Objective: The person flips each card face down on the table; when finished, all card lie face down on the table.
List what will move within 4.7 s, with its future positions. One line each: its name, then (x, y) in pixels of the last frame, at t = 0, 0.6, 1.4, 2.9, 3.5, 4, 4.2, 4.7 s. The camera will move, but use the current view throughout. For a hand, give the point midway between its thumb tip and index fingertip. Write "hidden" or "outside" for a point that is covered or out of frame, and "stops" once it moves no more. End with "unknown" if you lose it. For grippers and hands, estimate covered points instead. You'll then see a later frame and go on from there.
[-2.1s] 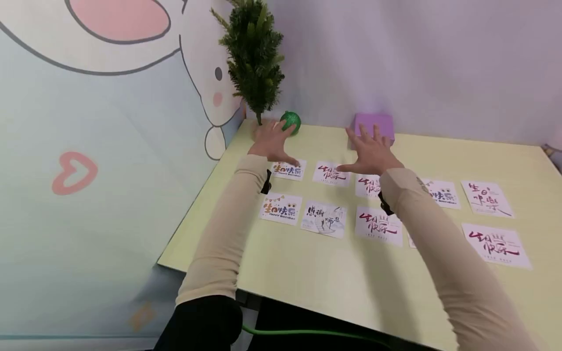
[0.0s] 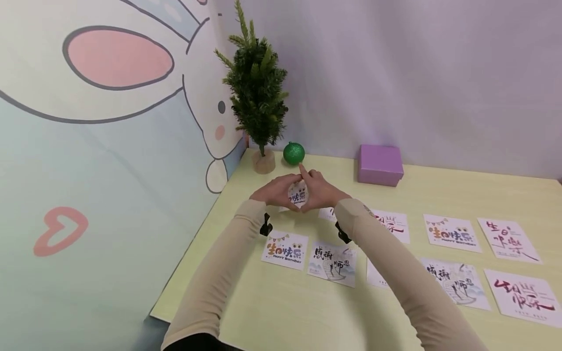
colorful Happy Birthday card: (296, 195) (287, 194) (292, 205) stops
red calligraphy card: (335, 211) (335, 211) (335, 211) (349, 196) (340, 202) (343, 212) stops
left hand: (304, 194) (284, 195) (305, 204) (357, 203) (333, 207) (337, 216) (362, 220) (388, 228)
right hand: (298, 186) (291, 202) (315, 208) (354, 193) (345, 213) (349, 219) (372, 221) (394, 226)

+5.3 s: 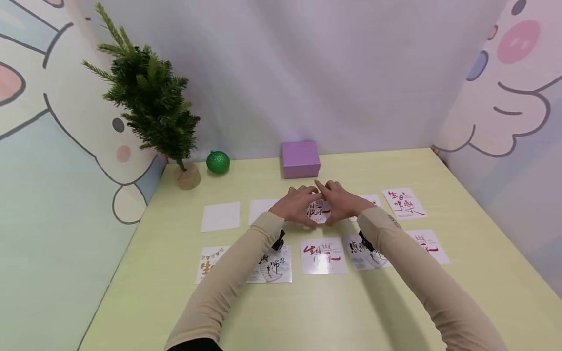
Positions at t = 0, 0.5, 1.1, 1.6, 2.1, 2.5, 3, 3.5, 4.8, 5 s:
left hand: (323, 213) (328, 203) (306, 213) (326, 213) (365, 210) (364, 210) (382, 212) (366, 194) (400, 204) (407, 204)
right hand: (321, 204) (329, 195) (320, 216) (345, 211) (373, 205) (371, 207) (376, 196) (371, 205) (410, 203) (409, 202)

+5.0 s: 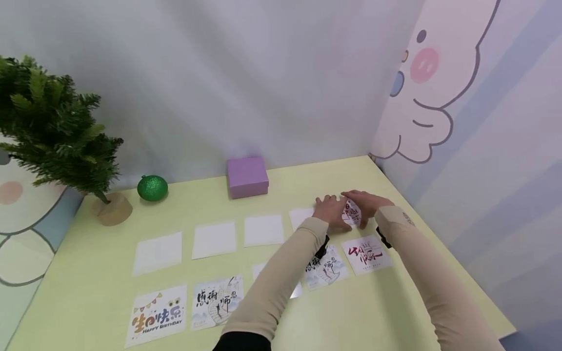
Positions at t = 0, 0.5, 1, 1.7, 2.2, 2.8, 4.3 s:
left hand: (352, 214) (350, 214) (349, 217) (364, 209) (353, 210) (309, 220) (155, 320)
right hand: (355, 212) (352, 212) (353, 213) (360, 199) (355, 214) (341, 213) (159, 314)

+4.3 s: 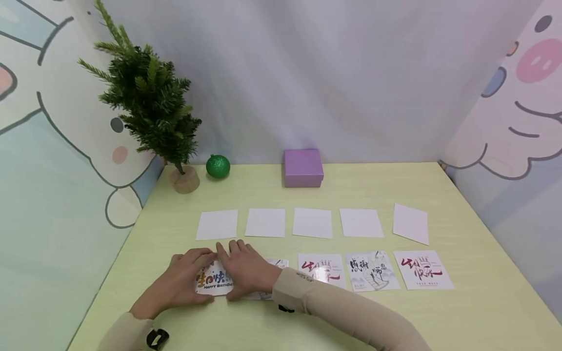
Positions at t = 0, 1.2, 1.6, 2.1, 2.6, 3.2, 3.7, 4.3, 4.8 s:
black calligraphy card: (267, 278) (267, 278) (267, 278) (268, 278) (267, 278) (269, 271) (265, 265) (264, 273) (271, 277)
left hand: (212, 280) (195, 292) (216, 287) (263, 282) (262, 283) (273, 278) (270, 270) (257, 282) (282, 281)
right hand: (217, 275) (212, 291) (238, 290) (274, 282) (273, 281) (271, 263) (274, 267) (273, 282) (291, 283)

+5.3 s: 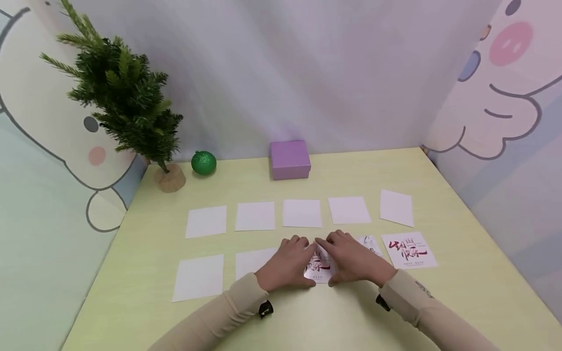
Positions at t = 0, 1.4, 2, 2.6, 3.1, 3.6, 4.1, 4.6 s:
red calligraphy card: (320, 263) (312, 246) (312, 250) (311, 258) (312, 258) (308, 256) stops
left hand: (317, 270) (324, 253) (307, 253) (297, 270) (323, 267) (361, 265) stops
right hand: (324, 266) (325, 251) (318, 261) (324, 267) (341, 261) (369, 253) (369, 258) (368, 265)

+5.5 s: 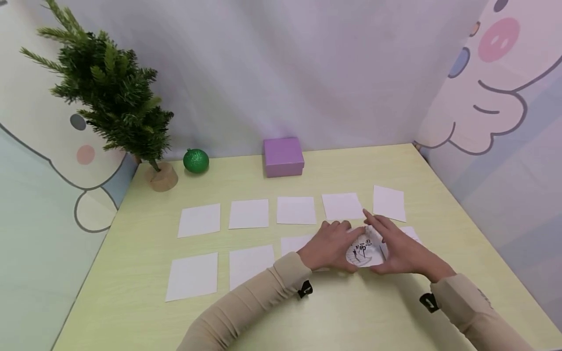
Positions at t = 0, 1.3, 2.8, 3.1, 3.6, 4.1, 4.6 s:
black calligraphy card: (364, 249) (362, 242) (351, 244) stops
red calligraphy card: (402, 243) (402, 243) (409, 251) (411, 255) (413, 253) (419, 246) (413, 236)
left hand: (366, 253) (356, 248) (406, 258) (407, 257) (412, 258) (429, 256) (421, 238)
right hand: (370, 244) (372, 251) (413, 253) (414, 259) (417, 248) (425, 239) (416, 246)

